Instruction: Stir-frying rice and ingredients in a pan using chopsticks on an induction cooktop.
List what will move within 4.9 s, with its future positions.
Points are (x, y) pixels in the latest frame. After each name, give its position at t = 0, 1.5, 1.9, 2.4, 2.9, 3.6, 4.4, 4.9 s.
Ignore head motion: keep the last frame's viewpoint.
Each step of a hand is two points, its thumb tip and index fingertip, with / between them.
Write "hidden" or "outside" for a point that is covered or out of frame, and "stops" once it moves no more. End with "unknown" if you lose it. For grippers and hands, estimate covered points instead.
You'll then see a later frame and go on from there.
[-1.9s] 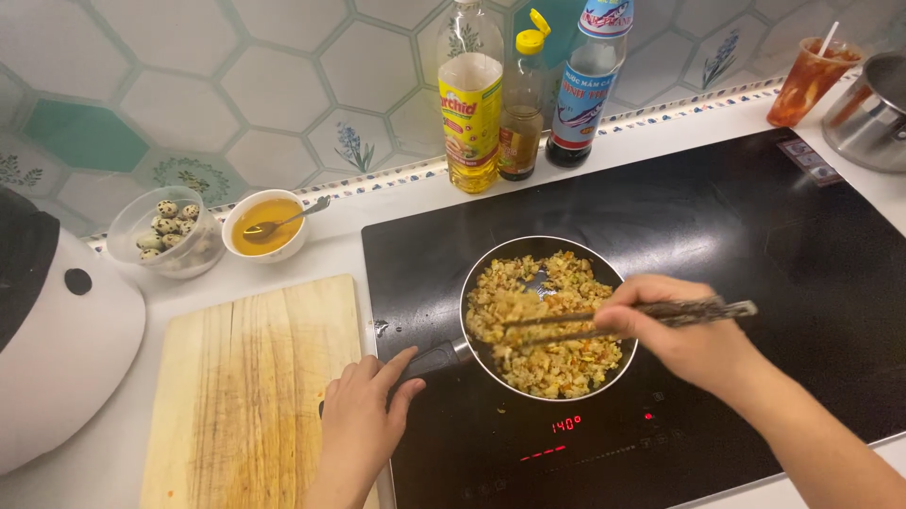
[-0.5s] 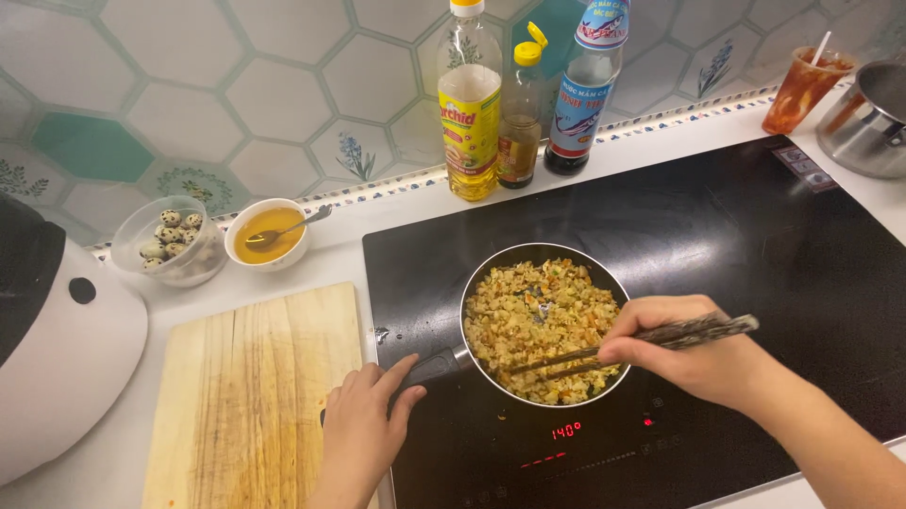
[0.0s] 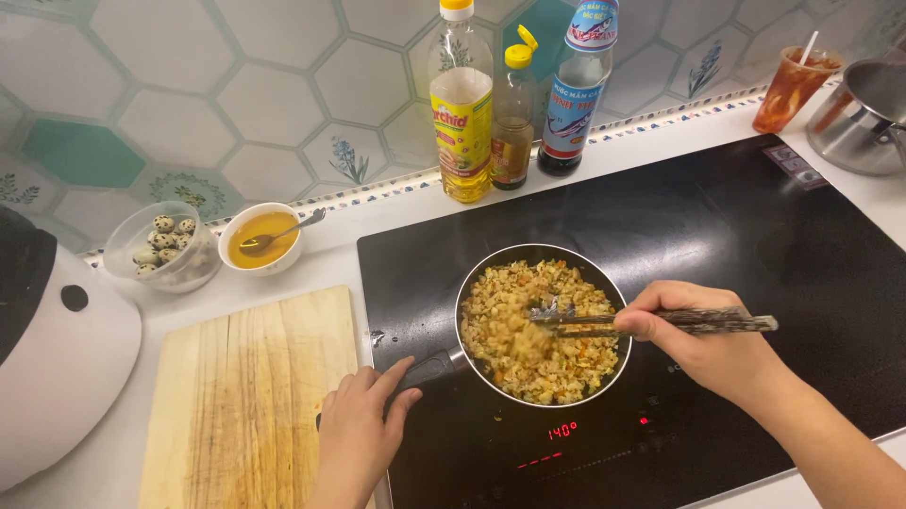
pair of dark patterned chopsticks: (654, 324) (688, 326) (670, 307) (639, 326) (612, 261) (675, 260) (663, 277) (608, 342)
right hand: (626, 323)/(623, 327) (660, 321)/(654, 328) (641, 317)/(644, 313) (608, 326)/(609, 327) (575, 249)/(578, 255) (637, 248)/(656, 249) (632, 273)/(643, 276) (579, 341)/(582, 346)

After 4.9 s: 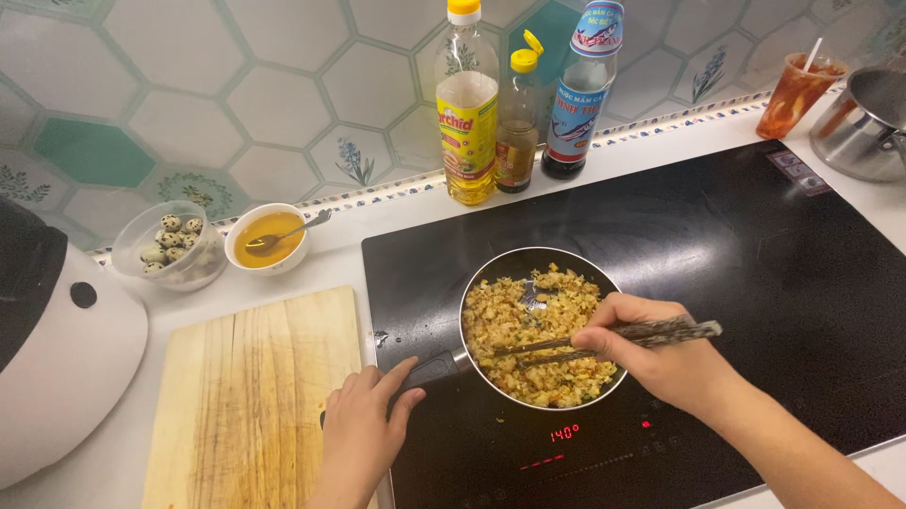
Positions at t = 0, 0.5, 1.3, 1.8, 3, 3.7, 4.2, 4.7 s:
pair of dark patterned chopsticks: (612, 342) (608, 301) (634, 313) (674, 301) (669, 338) (635, 323) (653, 271) (608, 325)
right hand: (582, 341)/(585, 346) (576, 303)/(579, 306) (602, 308)/(604, 314) (647, 294)/(645, 296) (640, 341)/(641, 348) (603, 314)/(604, 317) (618, 264)/(621, 267) (586, 324)/(583, 323)

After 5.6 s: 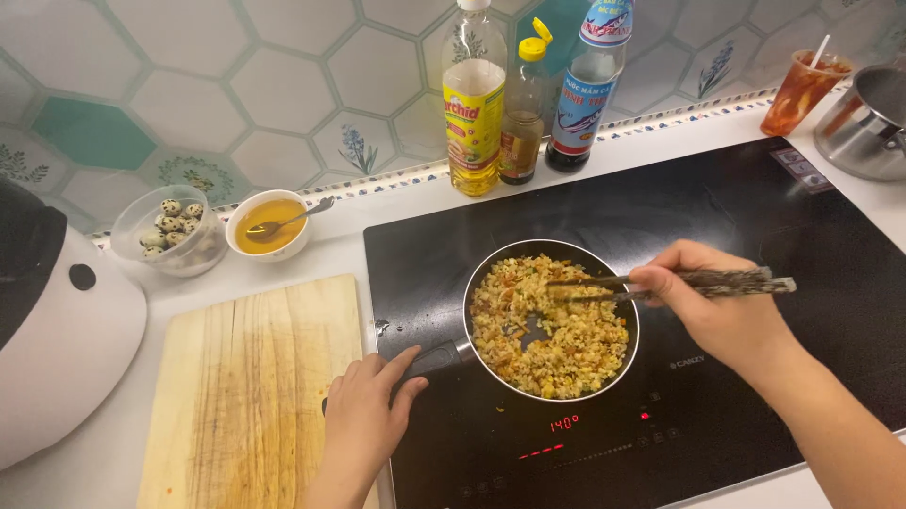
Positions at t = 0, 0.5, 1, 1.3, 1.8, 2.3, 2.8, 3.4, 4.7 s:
pair of dark patterned chopsticks: (670, 286) (612, 330) (614, 284) (586, 307) (602, 289) (648, 280) (645, 324) (665, 318) (657, 300)
right hand: (639, 279)/(639, 282) (580, 333)/(582, 337) (591, 283)/(595, 287) (559, 300)/(559, 306) (573, 290)/(577, 294) (625, 272)/(626, 276) (621, 321)/(619, 324) (634, 305)/(634, 317) (624, 307)/(628, 304)

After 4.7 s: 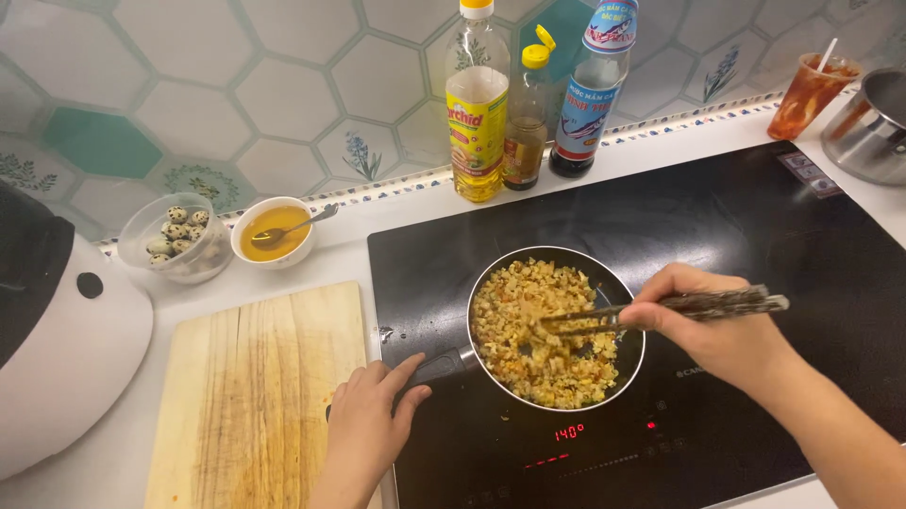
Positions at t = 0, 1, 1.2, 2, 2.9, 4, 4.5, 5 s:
pair of dark patterned chopsticks: (662, 311) (664, 305) (696, 306) (659, 319) (602, 310) (692, 282) (640, 347) (740, 343)
right hand: (629, 318)/(633, 315) (634, 313)/(637, 314) (670, 310)/(673, 317) (632, 318)/(636, 324) (565, 304)/(567, 306) (659, 271)/(661, 276) (612, 350)/(614, 353) (720, 328)/(707, 338)

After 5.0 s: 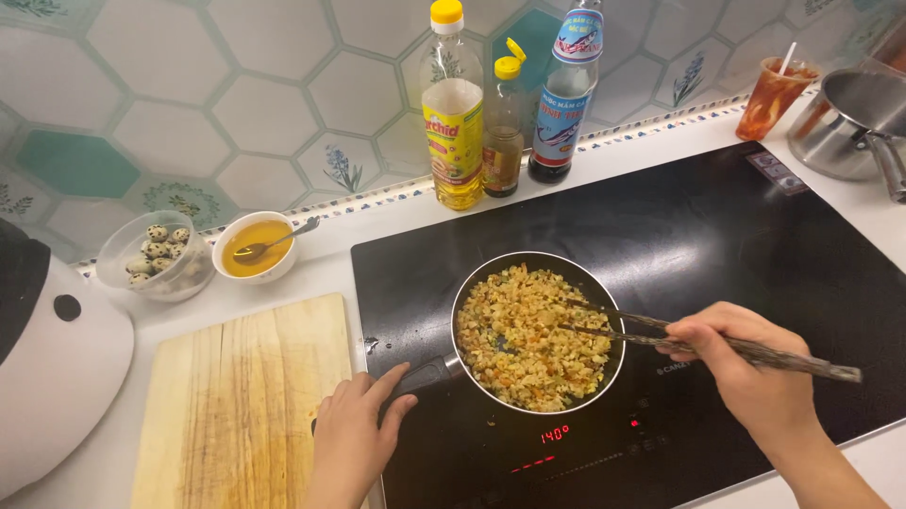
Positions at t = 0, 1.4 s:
pair of dark patterned chopsticks: (705, 344) (748, 365)
right hand: (685, 329)/(674, 339) (746, 344)/(734, 358)

